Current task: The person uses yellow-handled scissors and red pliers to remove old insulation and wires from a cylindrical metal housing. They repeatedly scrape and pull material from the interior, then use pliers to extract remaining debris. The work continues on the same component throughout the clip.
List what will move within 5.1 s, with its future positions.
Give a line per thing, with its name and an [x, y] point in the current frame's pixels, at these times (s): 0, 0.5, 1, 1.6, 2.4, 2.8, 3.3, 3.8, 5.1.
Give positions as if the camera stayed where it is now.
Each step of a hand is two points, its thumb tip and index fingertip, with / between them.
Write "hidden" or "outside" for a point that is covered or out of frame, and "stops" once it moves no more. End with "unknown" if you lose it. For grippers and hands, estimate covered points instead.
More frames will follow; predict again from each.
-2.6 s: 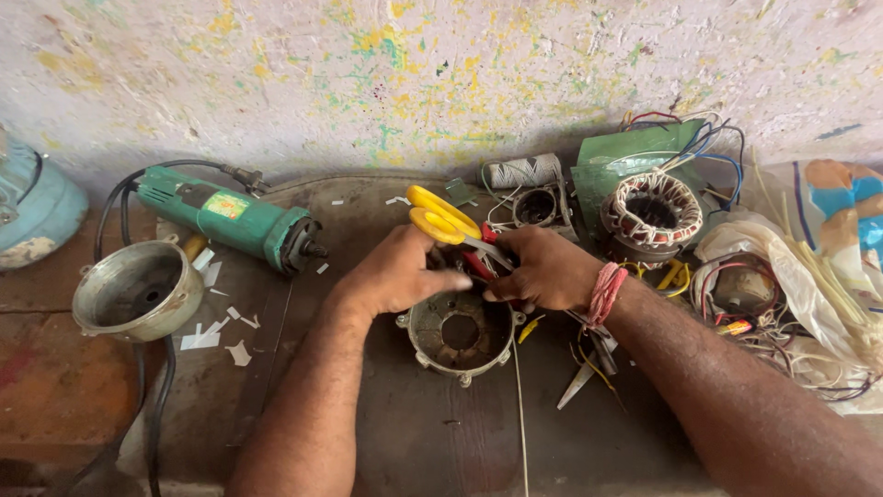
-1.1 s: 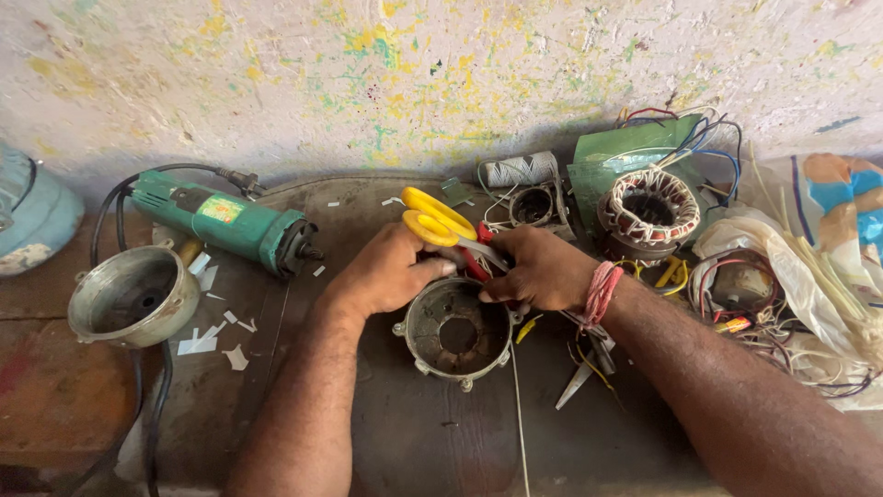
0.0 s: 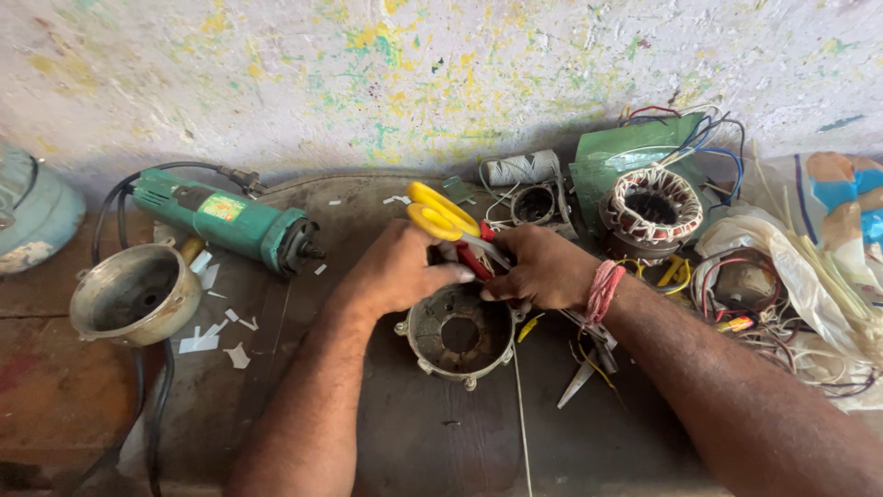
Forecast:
yellow-handled scissors: [473, 237] [471, 238] [490, 210] [469, 240] stops
left hand: [461, 278]/[460, 238] [397, 250]/[394, 240] [433, 313]/[424, 284] [441, 299]/[437, 263] [466, 273]/[462, 236] [462, 273]/[459, 245] [466, 276]/[466, 237] [468, 275]/[462, 230] [466, 277]/[470, 252]
right hand: [484, 297]/[491, 278] [482, 294]/[488, 277] [492, 254]/[485, 245] [490, 282]/[494, 262] [484, 290]/[493, 268] [483, 290]/[494, 271] stops

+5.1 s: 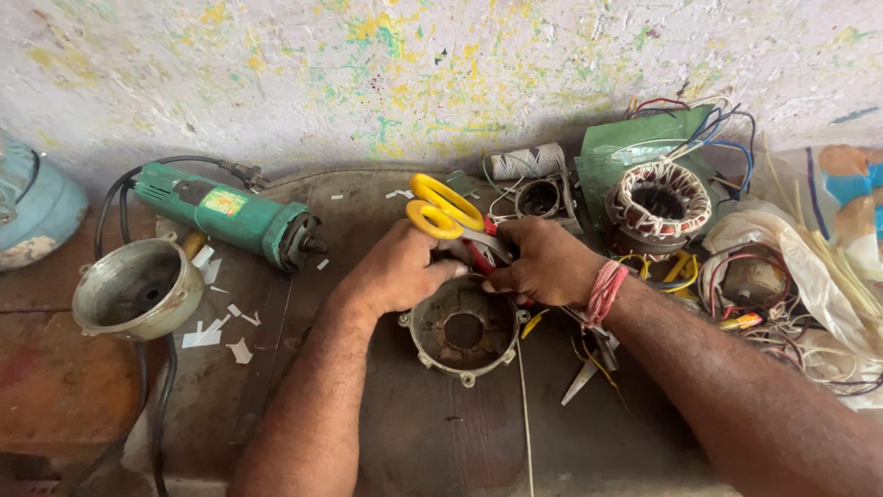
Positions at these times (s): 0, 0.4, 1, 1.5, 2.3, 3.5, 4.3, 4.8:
left hand: [468, 271]/[472, 246] [428, 246]/[421, 222] [431, 307]/[412, 287] [437, 250]/[416, 249] [467, 267]/[464, 244] [464, 277]/[467, 239] [464, 272]/[456, 243] [468, 271]/[462, 237]

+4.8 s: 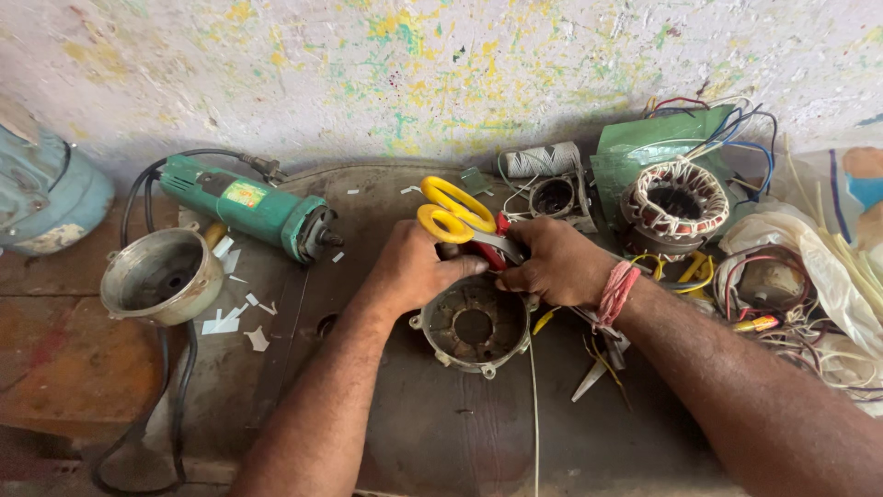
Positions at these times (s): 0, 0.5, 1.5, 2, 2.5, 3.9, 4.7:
left hand: [478, 267]/[472, 233] [478, 271]/[469, 236] [473, 269]/[467, 240] [468, 267]/[463, 240] [468, 264]/[469, 245] [475, 274]/[470, 243] [450, 250]/[450, 231]

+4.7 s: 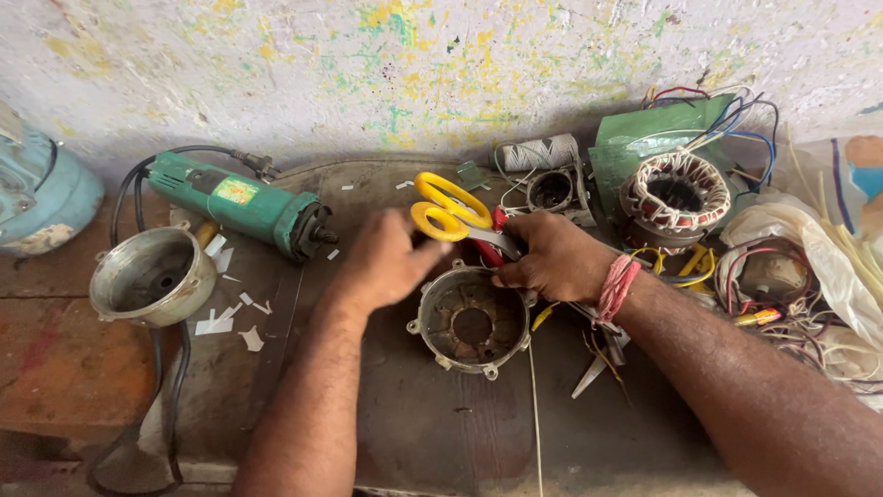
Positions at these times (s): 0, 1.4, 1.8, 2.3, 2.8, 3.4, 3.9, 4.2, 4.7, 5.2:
yellow-handled scissors: [480, 232] [628, 243] [586, 333] [620, 262] [616, 308] [609, 293] [610, 304] [599, 302] [646, 250] [629, 267]
round metal motor housing with centre hole: [472, 322] [462, 285] [466, 282] [479, 283] [475, 285] [479, 284] [476, 285] [477, 285] [477, 287] [470, 281]
left hand: [444, 249]/[443, 229] [453, 225]/[447, 223] [454, 226]/[453, 226] [461, 227]/[457, 230] [460, 227]/[455, 233] [460, 227]/[455, 233] [460, 229]/[456, 232] [460, 226]/[453, 232] [459, 228]/[455, 233] [450, 222]/[446, 230]
right hand: [495, 283]/[498, 265] [506, 256]/[498, 242] [486, 274]/[478, 251] [501, 269]/[494, 257] [503, 277]/[499, 266] [505, 263]/[496, 252] [513, 265]/[498, 257] [502, 281]/[494, 270] [517, 255]/[512, 248] [505, 261]/[498, 244]

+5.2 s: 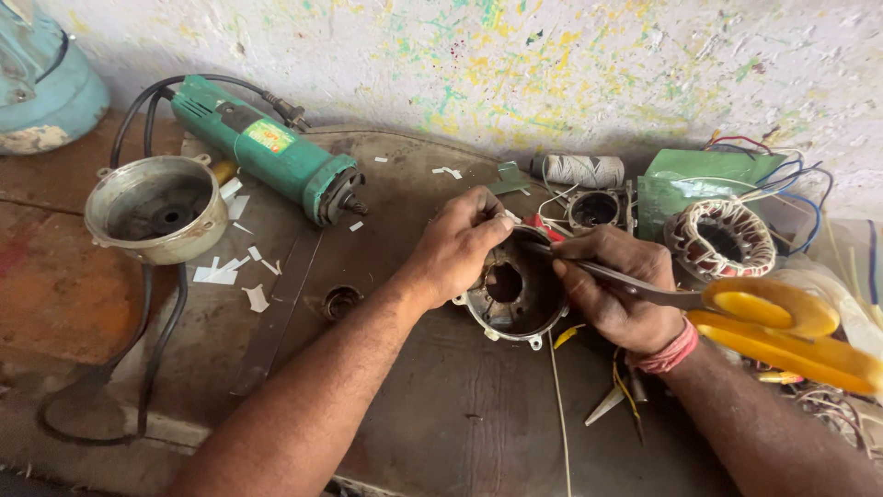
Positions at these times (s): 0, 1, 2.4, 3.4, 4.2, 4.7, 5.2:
yellow-handled scissors: [701, 304] [674, 315] [656, 324] [656, 287] [692, 281] [684, 297] [687, 290]
right hand: [564, 271]/[561, 253] [562, 272]/[557, 256] [543, 278]/[547, 261] [538, 290]/[561, 265] [560, 275]/[553, 268] [556, 280]/[558, 271] [551, 293]/[550, 284]

